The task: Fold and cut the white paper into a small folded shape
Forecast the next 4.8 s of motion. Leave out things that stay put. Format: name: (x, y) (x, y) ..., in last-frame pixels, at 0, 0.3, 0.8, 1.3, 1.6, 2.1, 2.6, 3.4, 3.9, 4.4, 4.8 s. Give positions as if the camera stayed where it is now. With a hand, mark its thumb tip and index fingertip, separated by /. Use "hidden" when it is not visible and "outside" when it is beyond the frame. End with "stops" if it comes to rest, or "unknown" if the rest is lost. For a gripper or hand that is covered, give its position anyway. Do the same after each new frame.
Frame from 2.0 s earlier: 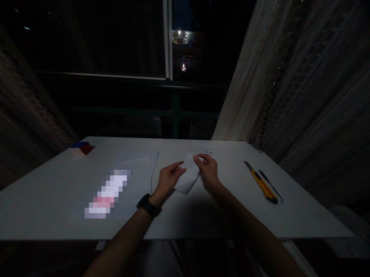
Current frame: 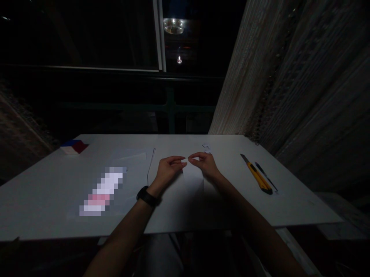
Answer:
folded white paper: (194, 178) (194, 179) (194, 179) (194, 179) (194, 179) (193, 178) (192, 177) (192, 174) (191, 172) (191, 169) (195, 163)
right hand: (190, 160)/(189, 159) (190, 160)/(189, 159) (190, 160)/(190, 160) (190, 160)/(190, 160) (190, 160)/(190, 160) (189, 160)/(190, 159) (191, 158)/(194, 162) (193, 155)/(193, 161) (190, 160)/(187, 162) (192, 157)/(190, 158) (199, 152)/(197, 154)

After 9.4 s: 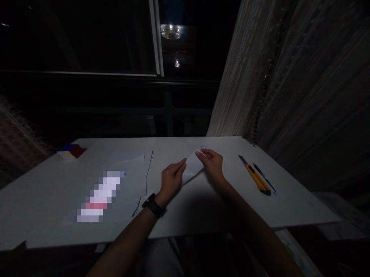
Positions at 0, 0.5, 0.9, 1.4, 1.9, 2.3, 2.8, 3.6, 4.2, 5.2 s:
folded white paper: (193, 167) (193, 168) (193, 168) (192, 172) (191, 183) (192, 183) (192, 183) (192, 177) (193, 173) (192, 173)
left hand: (185, 167)/(187, 160) (186, 167)/(187, 160) (186, 167)/(187, 160) (186, 167)/(187, 162) (191, 170)/(188, 176) (191, 171)/(188, 176) (193, 171)/(189, 176) (190, 173)/(192, 164) (189, 171)/(191, 162) (188, 169)/(190, 162)
right hand: (197, 153)/(199, 153) (198, 153)/(200, 156) (198, 153)/(200, 154) (197, 154)/(198, 156) (190, 163)/(191, 163) (190, 163)/(191, 163) (190, 162)/(191, 163) (198, 155)/(198, 157) stops

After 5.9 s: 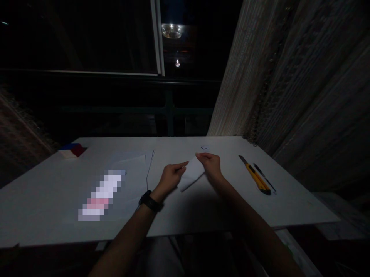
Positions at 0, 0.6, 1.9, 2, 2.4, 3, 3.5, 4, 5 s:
folded white paper: (191, 172) (187, 167) (187, 164) (187, 164) (188, 165) (186, 164) (187, 164) (185, 163) (184, 161)
left hand: (186, 169)/(188, 162) (180, 166)/(182, 159) (180, 163)/(180, 156) (181, 163)/(180, 156) (181, 164)/(181, 157) (180, 163)/(180, 156) (179, 163)/(179, 156) (178, 163)/(178, 155) (177, 161)/(176, 154)
right hand: (196, 155)/(197, 156) (190, 164)/(195, 156) (193, 158)/(197, 163) (194, 157)/(197, 162) (199, 154)/(200, 160) (195, 155)/(196, 161) (196, 154)/(197, 161) (188, 162)/(191, 167) (186, 165)/(187, 169)

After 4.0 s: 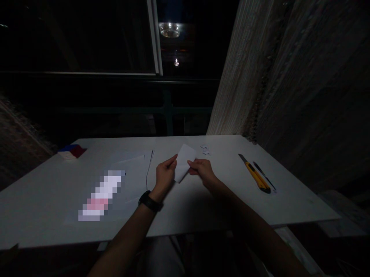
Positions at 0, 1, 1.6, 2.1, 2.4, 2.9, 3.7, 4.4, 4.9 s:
folded white paper: (184, 162) (184, 161) (183, 160) (183, 160) (182, 160) (182, 161) (181, 159) (180, 158) (178, 157)
left hand: (177, 162)/(177, 155) (176, 161)/(176, 154) (176, 161)/(175, 154) (175, 160)/(174, 153) (175, 160)/(174, 154) (175, 160)/(173, 153) (174, 159)/(172, 153) (173, 158)/(171, 152) (171, 157)/(169, 151)
right hand: (188, 161)/(191, 166) (185, 164)/(187, 168) (184, 164)/(187, 168) (183, 165)/(186, 169) (183, 165)/(186, 169) (181, 167)/(184, 171) (179, 169)/(183, 174) (179, 170)/(182, 176) (179, 169)/(182, 178)

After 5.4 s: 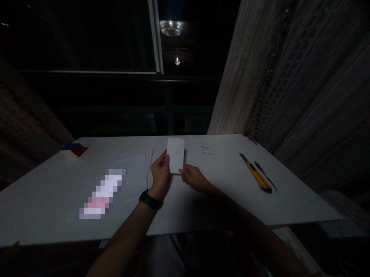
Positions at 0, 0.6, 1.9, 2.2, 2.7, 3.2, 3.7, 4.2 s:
folded white paper: (176, 155) (178, 156) (185, 162) (185, 162) (186, 163) (187, 163) stops
left hand: (169, 156)/(167, 150) (171, 156)/(168, 151) (178, 160)/(177, 154) (179, 160)/(178, 155) (180, 161)/(179, 155) stops
right hand: (180, 170)/(183, 178) (178, 172)/(183, 178) (188, 163)/(194, 165) (190, 161)/(195, 164) (192, 160)/(197, 162) (196, 155)/(198, 161) (196, 155)/(200, 161) (198, 154)/(201, 160)

